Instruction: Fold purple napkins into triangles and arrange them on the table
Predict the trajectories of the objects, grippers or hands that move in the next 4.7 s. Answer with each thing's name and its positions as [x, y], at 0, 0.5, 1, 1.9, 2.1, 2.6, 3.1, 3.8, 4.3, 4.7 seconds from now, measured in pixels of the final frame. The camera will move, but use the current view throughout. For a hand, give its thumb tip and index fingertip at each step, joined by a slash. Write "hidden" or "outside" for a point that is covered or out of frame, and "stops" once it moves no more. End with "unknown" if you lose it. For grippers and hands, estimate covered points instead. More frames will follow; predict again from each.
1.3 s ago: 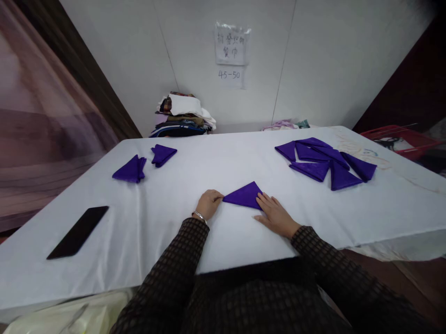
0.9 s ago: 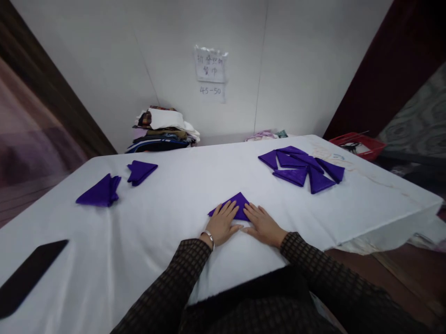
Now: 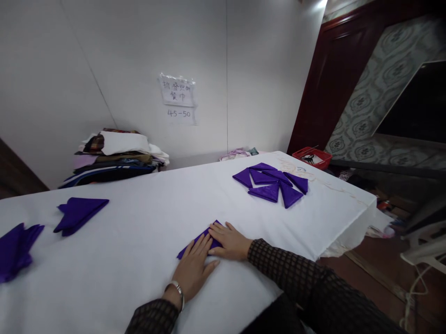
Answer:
left hand: [215, 262]/[214, 239] [216, 261]/[214, 239] [217, 261]/[214, 239] [216, 262]/[215, 238] [217, 263]/[214, 239] [186, 262]/[182, 246] [184, 260]/[187, 248] [204, 262]/[204, 243] [209, 264]/[205, 243] [204, 254]/[199, 236]
right hand: [209, 255]/[207, 229] [232, 256]/[228, 232] [222, 270]/[218, 241] [206, 261]/[206, 234] unknown

